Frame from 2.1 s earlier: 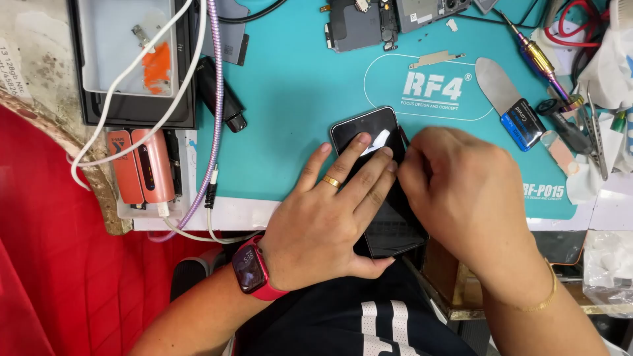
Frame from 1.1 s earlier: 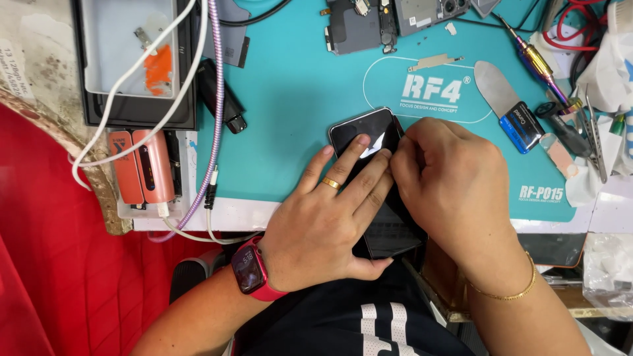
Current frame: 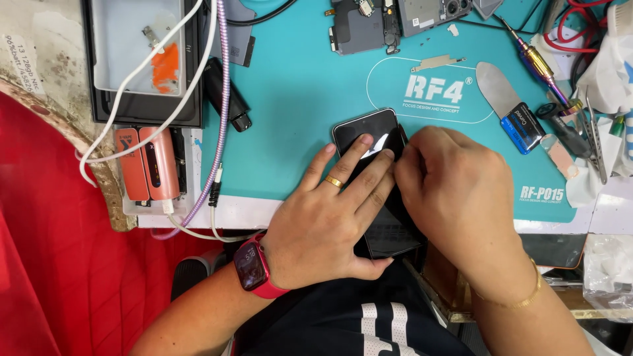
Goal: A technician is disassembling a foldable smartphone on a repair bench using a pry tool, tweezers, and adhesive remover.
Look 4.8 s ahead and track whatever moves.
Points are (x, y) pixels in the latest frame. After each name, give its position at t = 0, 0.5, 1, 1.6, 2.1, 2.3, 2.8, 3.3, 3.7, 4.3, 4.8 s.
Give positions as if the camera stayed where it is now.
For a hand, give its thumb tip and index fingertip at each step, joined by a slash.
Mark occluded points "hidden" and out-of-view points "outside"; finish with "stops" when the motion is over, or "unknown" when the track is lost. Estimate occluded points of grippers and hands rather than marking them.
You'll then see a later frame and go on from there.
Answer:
black foldable smartphone: (381, 184) (377, 185) (383, 190) (386, 196) (387, 165) (388, 162) (384, 153) (388, 154) (389, 155) (388, 151) (384, 149)
thin metal pry tool with dark handle: (414, 156) (426, 195) (478, 295) (431, 327) (460, 319) (499, 287) (541, 206) (519, 191) (522, 185) (511, 178) (504, 190)
left hand: (394, 258)/(396, 169) (391, 260)/(395, 168) (393, 267)/(390, 187) (400, 215)/(383, 152) (386, 194)/(434, 119) (399, 199)/(443, 144) (446, 143)/(453, 154) (439, 131)/(457, 154) (438, 130)/(457, 156) (439, 131)/(461, 156) (451, 140)/(461, 164)
right hand: (416, 153)/(430, 174) (428, 188)/(436, 205) (462, 250)/(437, 213) (421, 298)/(384, 238) (461, 296)/(448, 282) (498, 284)/(481, 252) (539, 212)/(524, 176) (523, 193)/(500, 166) (510, 188)/(507, 172) (499, 174)/(485, 157) (505, 193)/(474, 165)

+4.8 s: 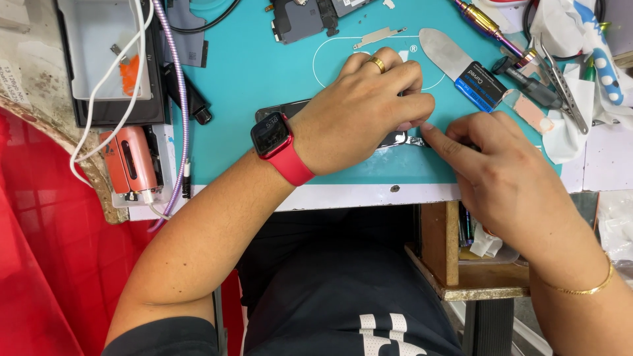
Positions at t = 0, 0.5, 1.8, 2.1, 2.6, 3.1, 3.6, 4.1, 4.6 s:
black foldable smartphone: (331, 122) (332, 123) (333, 122) (332, 123) (332, 122) (332, 122) (332, 121) (342, 139) (343, 138)
thin metal pry tool with dark handle: (460, 147) (450, 164) (447, 170) (446, 170) (442, 171) (435, 174) (438, 170) (444, 164) (446, 160)
left hand: (395, 104)/(406, 125) (386, 100)/(406, 126) (384, 100)/(405, 124) (381, 100)/(406, 123) (379, 99)/(404, 124) (383, 99)/(404, 124) (365, 99)/(412, 100) (361, 158)/(339, 107) (408, 103)/(403, 117)
right hand: (465, 152)/(424, 126) (457, 162)/(429, 141) (452, 165)/(424, 142) (453, 165)/(423, 143) (450, 165)/(422, 144) (448, 170)/(415, 146) (442, 175)/(434, 142) (455, 177)/(446, 151) (463, 173)/(446, 150)

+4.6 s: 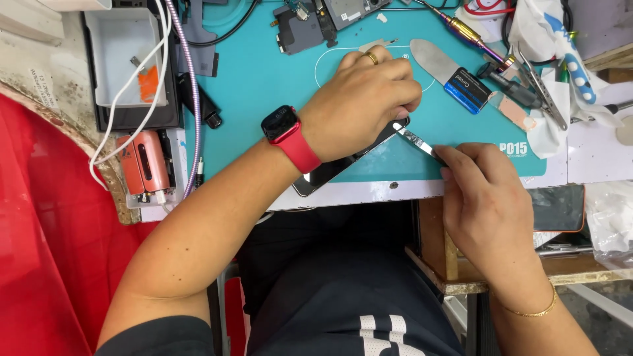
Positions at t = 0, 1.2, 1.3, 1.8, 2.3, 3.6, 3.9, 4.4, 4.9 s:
thin metal pry tool with dark handle: (439, 156) (439, 157) (439, 157) (438, 153) (440, 154) (435, 156) (432, 157) (430, 158) (426, 160)
left hand: (402, 105)/(398, 118) (397, 100)/(394, 119) (397, 101)/(394, 119) (391, 99)/(392, 116) (386, 105)/(393, 116) (395, 103)/(394, 117) stops
right hand: (455, 168)/(438, 147) (455, 164)/(435, 147) (458, 163)/(436, 145) (458, 160)/(437, 145) (466, 160)/(436, 144) (464, 165)/(431, 147) (451, 161)/(431, 149) (457, 163)/(428, 149) (449, 165)/(424, 149)

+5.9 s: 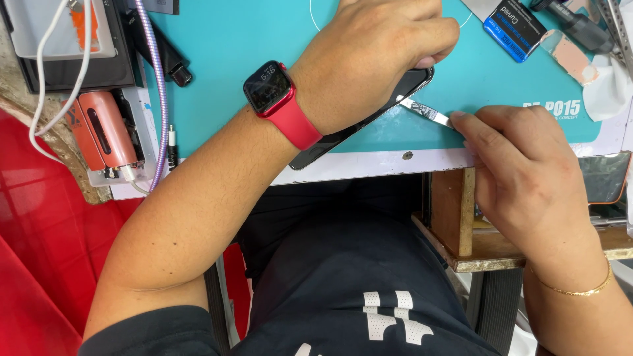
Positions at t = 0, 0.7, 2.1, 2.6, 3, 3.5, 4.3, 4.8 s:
thin metal pry tool with dark handle: (458, 127) (457, 126) (452, 126) (450, 127) (448, 130) (447, 131) (511, 115) (574, 118)
left hand: (415, 48)/(413, 64) (417, 51)/(411, 62) (419, 52)/(414, 64) (418, 54)/(412, 66) (422, 54)/(412, 66) (419, 56)/(411, 65) (408, 38)/(438, 40) (375, 119)/(379, 34)
right hand: (488, 133)/(456, 115) (493, 135)/(457, 114) (479, 132)/(450, 114) (488, 132)/(450, 116) (480, 131)/(444, 117) (484, 136)/(446, 120) (525, 123)/(514, 105) (567, 131)/(578, 114)

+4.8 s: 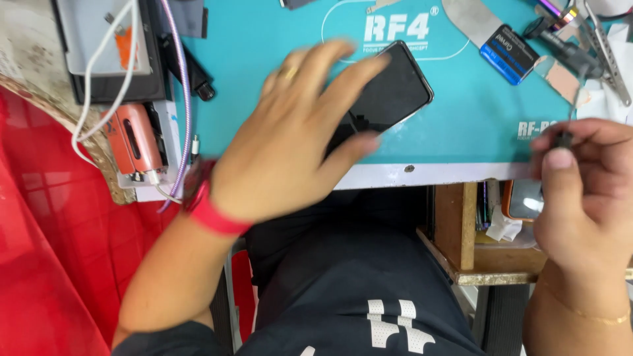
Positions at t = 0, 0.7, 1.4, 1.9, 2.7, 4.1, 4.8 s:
black foldable smartphone: (358, 111) (358, 122) (365, 127) (363, 126) stops
thin metal pry tool with dark handle: (566, 138) (478, 122) (424, 146) (424, 149) (412, 145) (406, 132) (403, 131)
left hand: (378, 136)/(382, 62) (361, 178)/(360, 174) (392, 195)/(380, 109) (392, 191)/(378, 109) (391, 191)/(380, 111) (389, 189)/(379, 109) (386, 188)/(377, 109)
right hand: (560, 151)/(569, 135) (473, 103)/(467, 124) (413, 133)/(413, 140) (416, 138)/(413, 149) (408, 131)/(406, 142) (405, 119)/(406, 131) (403, 120)/(406, 133)

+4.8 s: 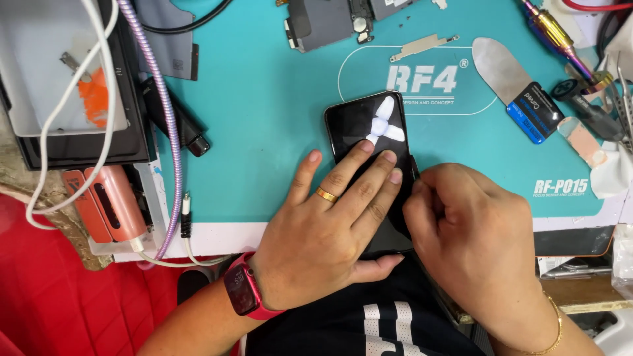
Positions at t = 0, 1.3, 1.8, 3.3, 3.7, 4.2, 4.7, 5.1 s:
thin metal pry tool with dark handle: (425, 196) hidden (543, 198) (446, 297) (441, 292) stops
small translucent squeeze bottle with nozzle: hidden hidden outside outside (614, 273) (615, 265) (614, 267) outside
left hand: (403, 253)/(399, 174) (396, 257)/(405, 196) (396, 273)/(394, 224) (448, 297)/(441, 309) (442, 295)/(438, 301) (444, 295)/(437, 297) (454, 306)/(433, 294) (454, 303)/(429, 292)
right hand: (425, 184)/(429, 198) (544, 195)/(536, 186) (530, 189)/(525, 179) outside (595, 245)/(582, 232) (619, 242)/(585, 225) (609, 242)/(587, 229) (632, 245)/(605, 234)

